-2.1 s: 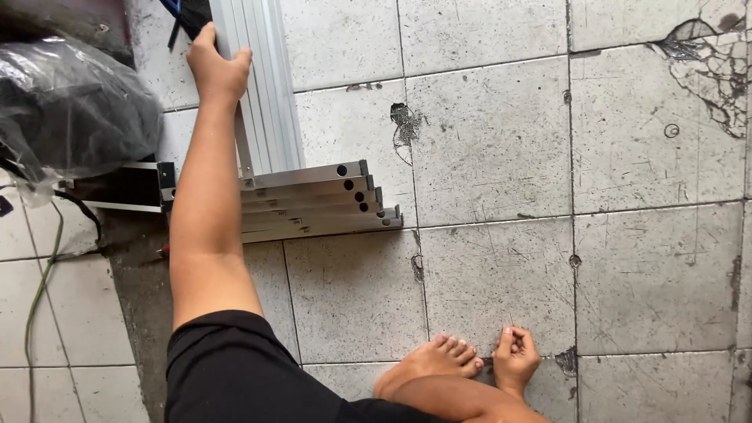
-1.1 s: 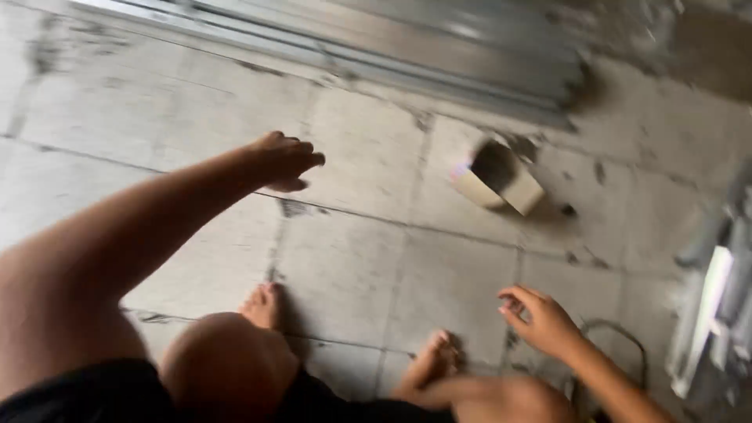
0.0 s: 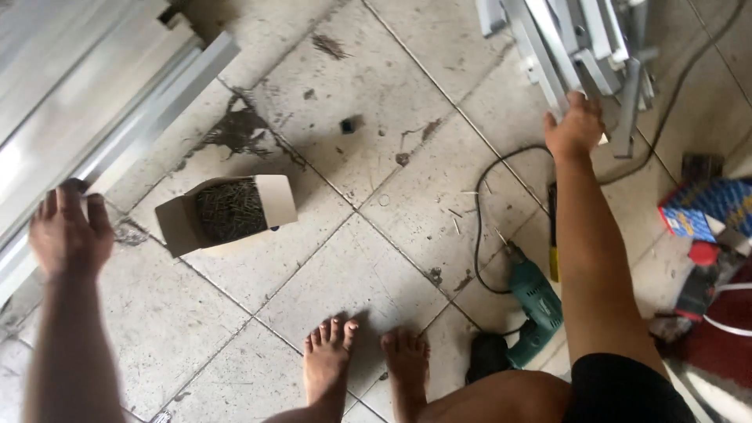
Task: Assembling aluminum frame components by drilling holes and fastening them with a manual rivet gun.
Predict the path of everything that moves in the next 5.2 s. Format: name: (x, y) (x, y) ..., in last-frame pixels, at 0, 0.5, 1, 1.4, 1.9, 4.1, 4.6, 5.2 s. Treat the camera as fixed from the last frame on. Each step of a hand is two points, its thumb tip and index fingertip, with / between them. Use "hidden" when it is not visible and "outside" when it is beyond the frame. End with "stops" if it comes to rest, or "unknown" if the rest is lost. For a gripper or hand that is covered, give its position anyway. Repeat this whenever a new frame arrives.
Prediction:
long aluminum tube: (100, 174) (220, 261) (254, 366) (257, 352) (245, 359) (235, 346) stops
short aluminum crossbar with bracket: (545, 73) (538, 95) (421, 188) (415, 190) (417, 196) hidden hidden hidden
left hand: (90, 194)/(84, 187) (298, 340)/(304, 309) (311, 319)/(296, 311) (313, 311)/(307, 294) (313, 306)/(304, 298) outside outside outside
right hand: (557, 113)/(576, 96) (558, 124)/(544, 133) (446, 235)/(455, 218) (439, 237)/(445, 220) (442, 247)/(447, 225) (370, 217)/(369, 212) outside outside

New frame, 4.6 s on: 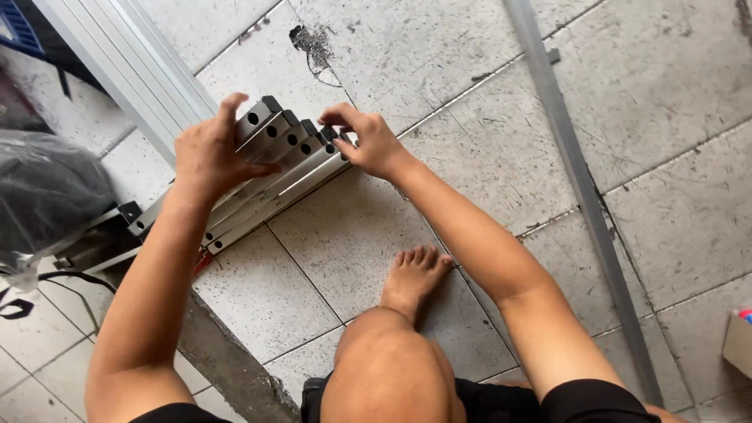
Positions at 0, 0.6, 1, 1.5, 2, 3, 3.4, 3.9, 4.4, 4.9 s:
long aluminum tube: (596, 221) (596, 221) (596, 221) (596, 221) (596, 221) (596, 221) (596, 221) (596, 221) (596, 221) (564, 176)
stack of aluminum T-shaped frames: (235, 182) (254, 173) (266, 166) (305, 185) (303, 204) (319, 183) (331, 177) (283, 189) hidden hidden
left hand: (273, 168)/(247, 96) (303, 155)/(287, 113) (343, 179)/(341, 170) (422, 211)/(402, 179) (425, 214)/(413, 183) (407, 220)/(395, 196) (322, 166)/(312, 156) (249, 185)/(231, 191) (358, 141)/(354, 112) (694, 422)/outside
right hand: (334, 138)/(321, 116) (361, 135)/(348, 120) (379, 148)/(377, 103) (424, 185)/(412, 156) (434, 192)/(415, 160) (574, 275)/(572, 247) outside outside outside outside

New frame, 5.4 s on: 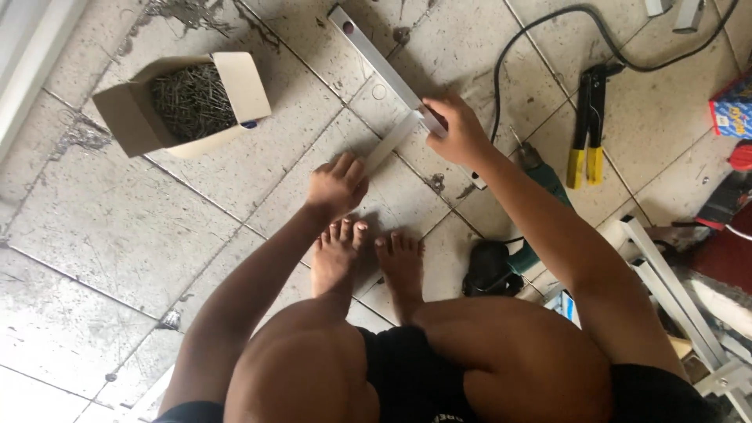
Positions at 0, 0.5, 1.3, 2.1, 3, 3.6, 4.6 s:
long aluminum tube: (378, 154) (244, 256) (192, 313) (229, 285) (247, 255) (250, 278) (280, 266)
short aluminum crossbar with bracket: (414, 103) (427, 92) (416, 103) (416, 103) (428, 90) (395, 135) (384, 147)
green electric drill: (545, 188) (545, 188) (545, 188) (545, 188) (533, 215) (525, 232) (547, 251)
left hand: (364, 171)/(361, 165) (378, 151)/(381, 137) (369, 168)/(361, 145) (365, 173)/(351, 162) (389, 133)/(393, 114) (381, 187)/(409, 135) (390, 185)/(402, 156)
right hand: (431, 132)/(423, 99) (446, 137)/(436, 103) (459, 156)/(468, 127) (435, 142)/(442, 123) (444, 143)/(451, 121) (528, 217)/(537, 207) (543, 268)/(546, 254)

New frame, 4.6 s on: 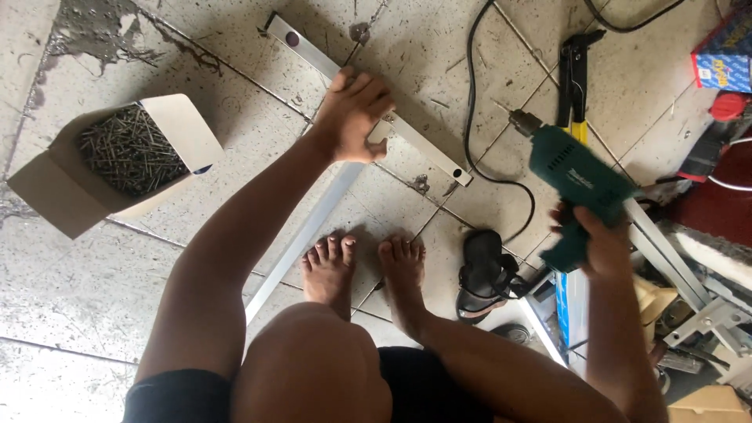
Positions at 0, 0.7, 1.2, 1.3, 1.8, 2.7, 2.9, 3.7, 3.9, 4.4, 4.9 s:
long aluminum tube: (288, 258) (296, 255) (295, 256) (295, 259) (293, 255) (298, 247) (296, 251) (305, 187) (319, 164) (320, 164) (291, 241)
short aluminum crossbar with bracket: (371, 101) (376, 103) (378, 105) (378, 105) (379, 107) (376, 105) (375, 97) (372, 75) (379, 73) (379, 79) (380, 94)
green electric drill: (578, 179) (468, 209) (467, 207) (466, 207) (463, 206) (459, 191) (465, 183) (494, 174) (512, 177) (507, 184) (463, 189)
left hand: (387, 144)/(395, 106) (393, 148)/(403, 107) (395, 149)/(401, 106) (395, 149)/(400, 108) (394, 148)/(401, 110) (394, 144)/(402, 100) (393, 135)/(399, 96) (366, 127)/(379, 80) (371, 125)/(385, 72) (371, 116)/(391, 66) (382, 138)/(396, 92)
right hand: (580, 211)/(582, 191) (516, 261)/(494, 201) (510, 256)/(489, 195) (513, 257)/(488, 196) (506, 249)/(486, 195) (503, 234)/(483, 174) (509, 224)/(481, 163) (507, 216)/(524, 145) (518, 217)/(532, 148) (505, 225)/(515, 158) (492, 239)/(491, 179)

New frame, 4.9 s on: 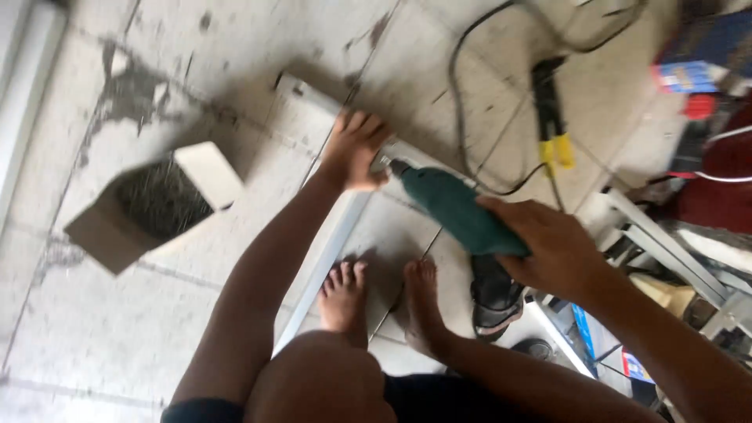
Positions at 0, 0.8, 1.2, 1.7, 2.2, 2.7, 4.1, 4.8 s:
long aluminum tube: (315, 280) (319, 291) (320, 290) (319, 287) (319, 295) (322, 294) (315, 276) (312, 288)
green electric drill: (461, 211) (436, 183) (423, 163) (420, 158) (417, 180) (412, 189) (436, 187) (575, 233)
left hand: (386, 176)/(393, 134) (390, 177)/(397, 132) (392, 171)/(397, 132) (391, 172)/(397, 132) (388, 177)/(400, 131) (387, 175)/(398, 128) (389, 177)/(396, 128) (214, 189)/(199, 181)
right hand: (496, 254)/(484, 199) (503, 242)/(483, 191) (502, 232)/(481, 178) (491, 244)/(443, 195) (476, 243)/(422, 217) (461, 246)/(415, 218) (477, 228)/(416, 188) (542, 249)/(529, 240)

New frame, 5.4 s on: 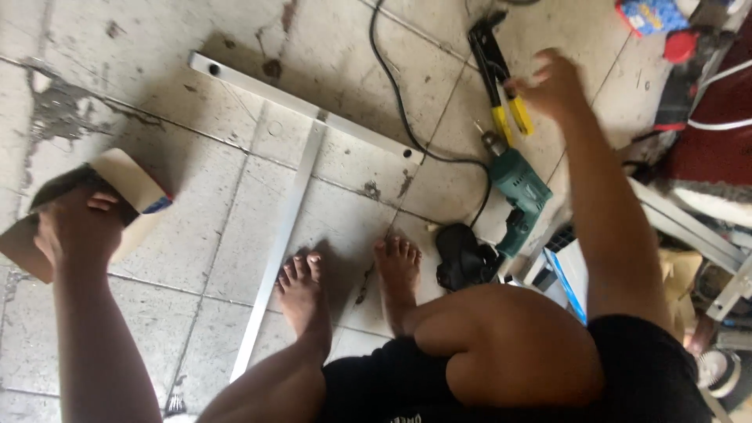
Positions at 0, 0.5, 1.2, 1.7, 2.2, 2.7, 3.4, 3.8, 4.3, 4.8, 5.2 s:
long aluminum tube: (269, 280) (269, 280) (269, 280) (269, 280) (269, 280) (269, 280) (269, 254) (275, 215) stops
black rivet gun with yellow grips: (497, 76) outside (387, 149) (381, 148) (380, 167) (383, 148) (374, 138) (378, 139) (387, 157) stops
left hand: (112, 209)/(115, 206) (173, 179)/(168, 178) (260, 160)/(263, 157) (264, 153)/(268, 151) (278, 146)/(288, 152) (350, 156)/(333, 88) (353, 141)/(348, 96) (360, 147)/(321, 116) (329, 123)/(362, 132) (327, 126)/(364, 133) (336, 115)/(370, 127)
right hand: (510, 85)/(541, 58) (445, 5)/outside (394, 159)/(414, 179) (393, 163)/(412, 185) (395, 198)/(397, 165) (385, 163)/(381, 145) (374, 153)/(383, 139) (373, 151)/(387, 145) (408, 209)/(424, 181) (425, 205)/(435, 192) (430, 207)/(432, 157)

